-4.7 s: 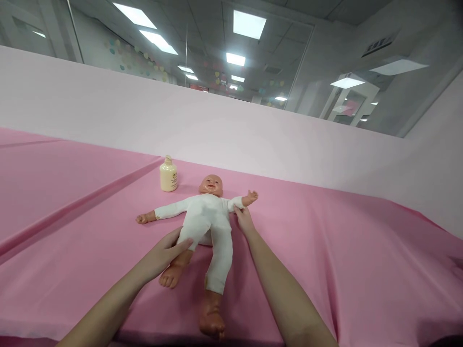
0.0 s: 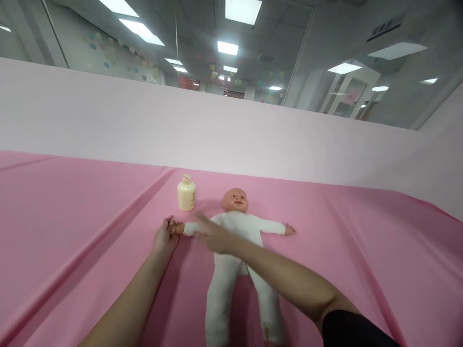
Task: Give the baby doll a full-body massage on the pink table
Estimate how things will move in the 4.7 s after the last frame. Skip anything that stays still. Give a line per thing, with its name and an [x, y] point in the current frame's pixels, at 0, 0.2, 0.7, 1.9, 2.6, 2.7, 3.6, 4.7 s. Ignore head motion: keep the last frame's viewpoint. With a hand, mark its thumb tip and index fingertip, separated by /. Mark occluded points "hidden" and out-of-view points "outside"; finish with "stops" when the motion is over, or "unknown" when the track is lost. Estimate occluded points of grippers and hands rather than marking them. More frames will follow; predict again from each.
baby doll in white suit: [237, 247] [238, 241] [235, 237] [233, 236] stops
left hand: [169, 213]/[174, 212] [171, 209]/[173, 208] [176, 208]/[179, 208] [279, 212]/[281, 217] unknown
right hand: [191, 234]/[187, 213] [243, 215]/[244, 200] [280, 218]/[284, 211] [279, 217]/[277, 213] [280, 216]/[277, 213] stops

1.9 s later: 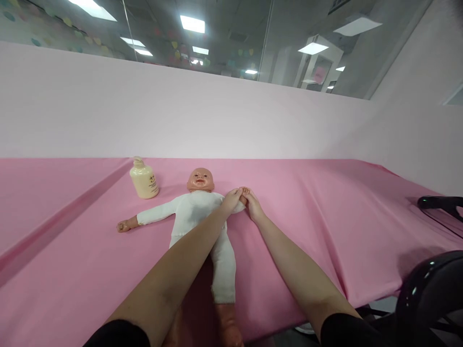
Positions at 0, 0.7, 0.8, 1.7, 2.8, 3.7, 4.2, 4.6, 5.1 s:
right hand: [244, 194]/[243, 190] [246, 192]/[243, 190] [247, 191]/[244, 191] [244, 191]/[238, 187] [247, 190]/[241, 190] [241, 195]/[241, 201] [246, 192]/[242, 198] [245, 193]/[245, 194] [254, 191]/[250, 192]

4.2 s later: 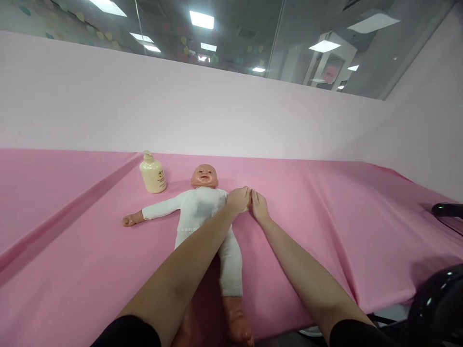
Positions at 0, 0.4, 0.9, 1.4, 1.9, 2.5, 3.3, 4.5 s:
left hand: [250, 189]/[249, 197] [252, 197]/[250, 196] [258, 201]/[254, 200] [254, 206]/[251, 206] [255, 198]/[253, 198] [255, 195]/[251, 199] [256, 201]/[251, 196] [249, 191]/[251, 193]
right hand: [254, 191]/[248, 197] [252, 191]/[252, 193] [261, 190]/[257, 191] [254, 191]/[251, 195] [258, 190]/[251, 188] [256, 189]/[250, 190] [252, 191]/[250, 197] [255, 190]/[251, 191]

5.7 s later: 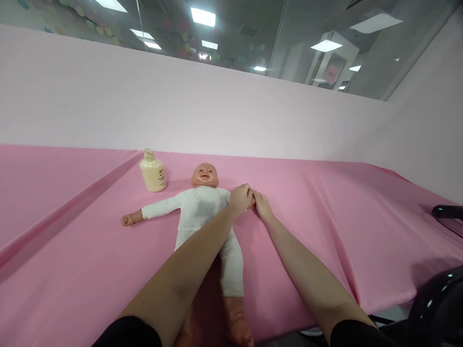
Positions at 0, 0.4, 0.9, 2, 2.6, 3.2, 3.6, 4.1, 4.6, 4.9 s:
left hand: [250, 190]/[251, 193] [247, 188]/[250, 191] [249, 188]/[251, 194] [206, 319]/[217, 305] [199, 310]/[197, 307] [191, 275]/[199, 279] [191, 277]/[202, 279] [200, 328]/[206, 282] [205, 320]/[211, 269] [209, 316]/[214, 265]
right hand: [254, 190]/[249, 198] [249, 194]/[250, 204] [253, 190]/[257, 201] [260, 190]/[263, 201] [202, 325]/[206, 313] outside/[186, 346] [203, 346]/outside outside/[194, 300] [205, 340]/[197, 292] [198, 327]/[201, 286]

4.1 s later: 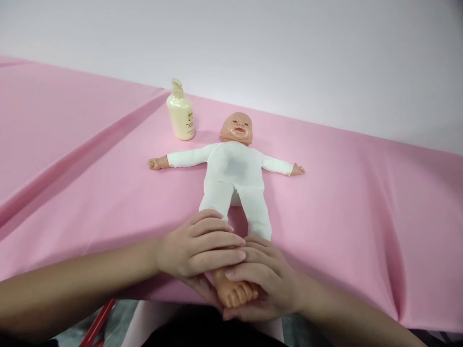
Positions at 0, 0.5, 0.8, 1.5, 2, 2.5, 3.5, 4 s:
left hand: [228, 300]/[240, 259] [235, 296]/[247, 246] [238, 289]/[250, 242] [225, 292]/[230, 279] [223, 293]/[229, 281] [223, 303]/[229, 290] [225, 344]/[238, 270] [235, 303]/[236, 260]
right hand: [226, 326]/[226, 275] [238, 326]/[230, 269] [228, 304]/[233, 261] [236, 285]/[233, 279] [234, 287]/[227, 283] [224, 291]/[236, 280] [218, 302]/[214, 267] [225, 313]/[237, 280]

